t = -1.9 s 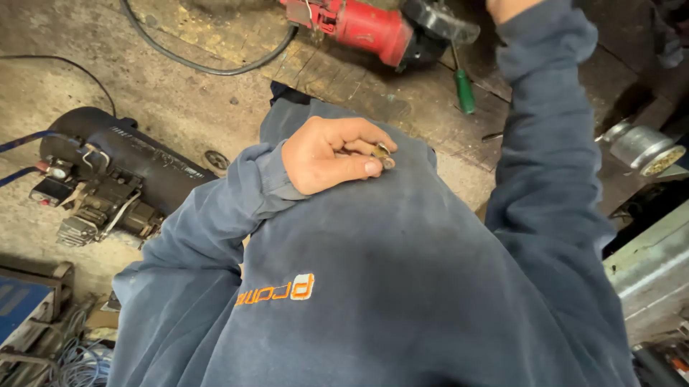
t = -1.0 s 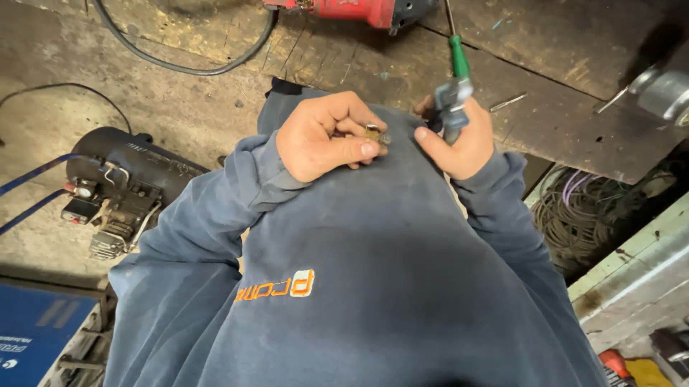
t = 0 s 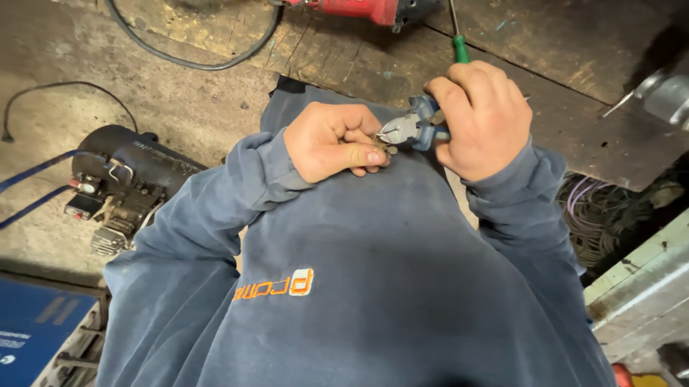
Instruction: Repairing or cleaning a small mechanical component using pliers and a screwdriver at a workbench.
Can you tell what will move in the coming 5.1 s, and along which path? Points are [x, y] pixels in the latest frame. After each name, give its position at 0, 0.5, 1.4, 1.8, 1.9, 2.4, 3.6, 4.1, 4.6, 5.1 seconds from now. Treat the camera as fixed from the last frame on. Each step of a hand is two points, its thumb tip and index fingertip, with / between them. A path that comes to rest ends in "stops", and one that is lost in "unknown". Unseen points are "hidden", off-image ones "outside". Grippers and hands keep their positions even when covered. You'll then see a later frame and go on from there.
small brass component with spring: [383, 146] [390, 152] [395, 160] [396, 161] [394, 160] [404, 161] [392, 217] [406, 220] [409, 216] [415, 173]
blue-handled cutting pliers: [412, 128] [409, 130] [424, 136] [428, 141] [425, 140] [413, 129] [419, 180] [422, 181] [431, 174] [465, 180]
left hand: [377, 154]/[382, 146] [380, 162]/[380, 153] [395, 177]/[382, 166] [397, 176]/[375, 168] [393, 175]/[380, 170] [399, 177]/[389, 176] [403, 231]/[369, 205] [412, 231]/[376, 205] [414, 227]/[376, 199] [416, 179]/[406, 148]
right hand: [441, 119]/[435, 85] [404, 115]/[418, 91] [449, 116]/[441, 80] [458, 135]/[446, 91] [446, 129]/[441, 96] [387, 114]/[398, 98] [401, 141]/[417, 143] [382, 138]/[408, 142] [406, 141]/[421, 135] [447, 183]/[453, 155]

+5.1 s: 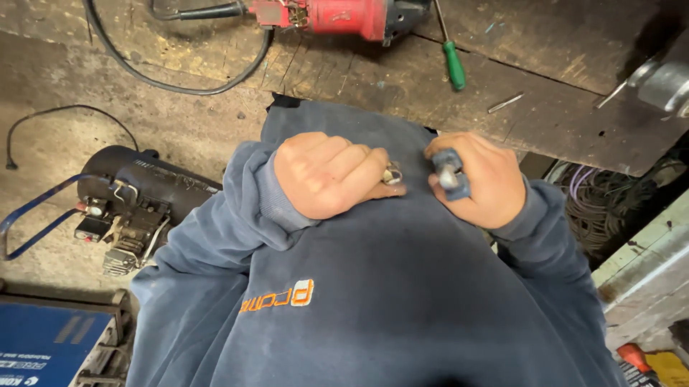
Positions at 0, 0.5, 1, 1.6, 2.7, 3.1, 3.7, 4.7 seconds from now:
small brass component with spring: [391, 174] [386, 145] [395, 130] [401, 135] [392, 163] [382, 174] [377, 189] [355, 179]
blue-handled cutting pliers: [449, 176] [418, 162] [411, 153] [410, 151] [414, 151] [413, 161] [408, 173] [450, 179]
left hand: [394, 180]/[378, 151] [384, 151]/[377, 128] [369, 136]/[388, 108] [377, 131]/[395, 117] [386, 187]/[386, 150] [387, 189]/[369, 161] [379, 194]/[349, 180] [364, 195]/[342, 181]
right hand: [432, 181]/[434, 152] [423, 180]/[410, 138] [415, 176]/[405, 124] [414, 177]/[405, 121] [417, 161]/[420, 133] [434, 167]/[430, 133] [429, 169]/[419, 145] [441, 191]/[439, 159]

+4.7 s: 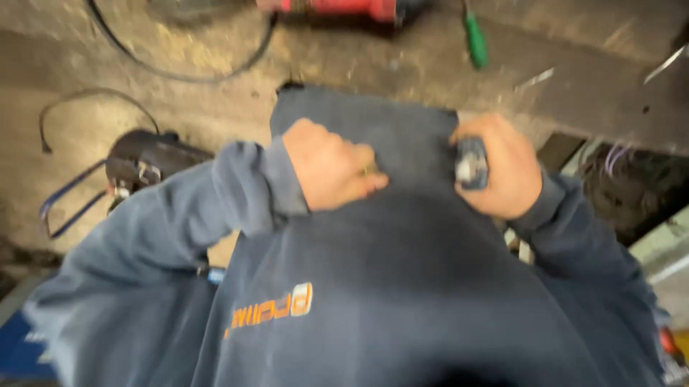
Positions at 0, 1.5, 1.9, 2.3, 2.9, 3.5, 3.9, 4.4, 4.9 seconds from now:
small brass component with spring: [368, 169] [371, 186] [375, 182] [373, 179] [364, 169] [338, 167] [348, 160] [356, 171] [363, 166]
blue-handled cutting pliers: [470, 166] [412, 166] [406, 168] [411, 158] [432, 137] [420, 150] stops
left hand: [378, 186]/[355, 171] [387, 200]/[354, 186] [387, 194]/[353, 179] [383, 194]/[354, 181] [372, 189]/[361, 184] [334, 177]/[351, 181] [352, 176]/[365, 161] [351, 176]/[361, 158] [356, 167]/[366, 152]
right hand: [460, 179]/[458, 145] [427, 155]/[418, 129] [410, 171]/[405, 147] [418, 144]/[416, 123] [424, 155]/[419, 120] [412, 158]/[412, 123] [410, 158]/[410, 124] stops

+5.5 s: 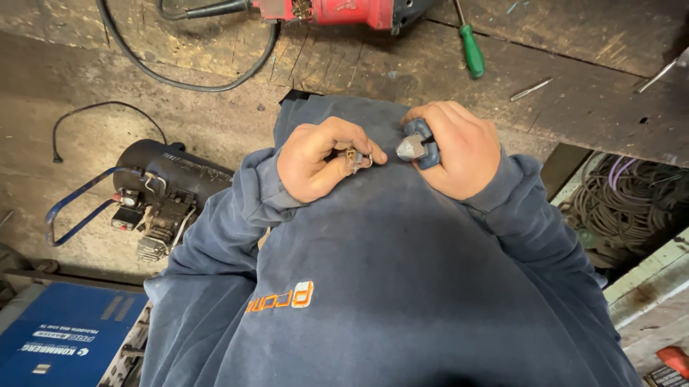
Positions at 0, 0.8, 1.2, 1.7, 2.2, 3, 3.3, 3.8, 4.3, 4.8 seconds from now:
small brass component with spring: [356, 159] [367, 141] [372, 143] [391, 167] [398, 141] [386, 124] [379, 123] [382, 109] hidden hidden
blue-handled cutting pliers: [418, 145] [408, 141] [406, 145] [416, 159] [418, 150] [406, 133] [401, 131] [406, 122] [419, 149] [401, 122]
left hand: [357, 153]/[361, 144] [374, 160]/[368, 140] [383, 168]/[371, 119] [402, 168]/[393, 147] [388, 153]/[392, 137] [380, 125]/[383, 115] [374, 126]/[374, 114] [380, 122]/[377, 99] [379, 137]/[378, 124] [375, 118]/[368, 99]
right hand: [411, 149]/[411, 121] [401, 147]/[405, 107] [393, 160]/[406, 121] [415, 172]/[411, 146] [412, 167]/[406, 142] [395, 160]/[396, 137] [394, 161]/[392, 135] [397, 151]/[395, 130] [399, 176]/[384, 136] [399, 167]/[380, 153]

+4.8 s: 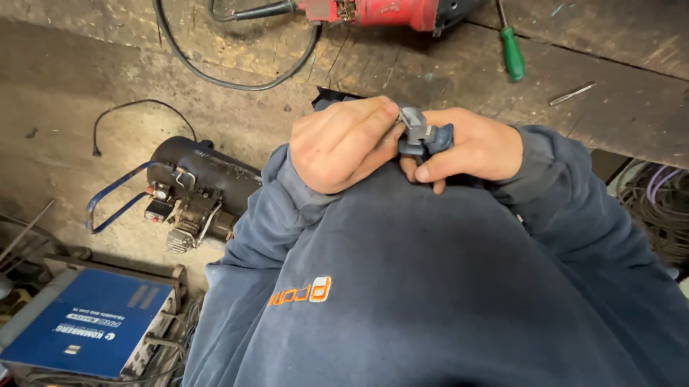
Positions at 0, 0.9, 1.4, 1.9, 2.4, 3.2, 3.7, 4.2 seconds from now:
small brass component with spring: hidden [385, 150] [376, 157] [382, 172] [380, 155] [381, 164] [391, 163] [384, 153]
blue-handled cutting pliers: [422, 134] [432, 154] [434, 161] [428, 171] [428, 154] [475, 107] [466, 95] [450, 86]
left hand: [397, 128]/[390, 111] [386, 165]/[379, 149] [380, 178]/[390, 149] [385, 190]/[391, 169] [387, 176]/[392, 155] [381, 185]/[395, 156] [389, 179]/[399, 156] [394, 162]/[387, 139]
right hand: [417, 177]/[400, 162] [427, 152]/[405, 105] [425, 156]/[407, 120] [418, 169]/[407, 145] [421, 175]/[399, 152] [448, 126]/[465, 95] [460, 109]/[482, 71] [451, 103]/[469, 64]

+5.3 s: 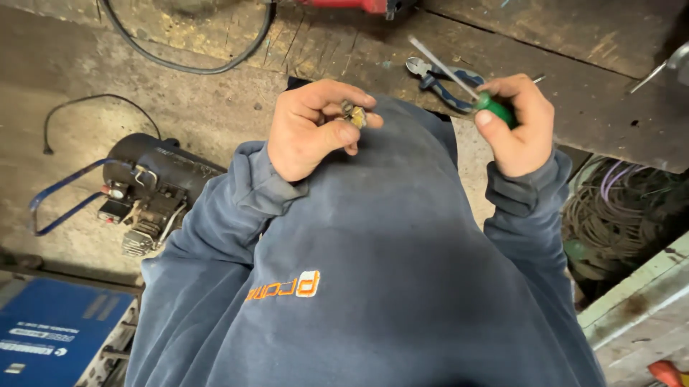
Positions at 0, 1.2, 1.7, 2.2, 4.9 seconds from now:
small brass component with spring: [354, 114] hidden [371, 64] hidden hidden
left hand: [355, 128]/[367, 102] [369, 71]/[377, 54] [366, 71]/[372, 54] [355, 57]/[365, 47] [358, 18]/[374, 14]

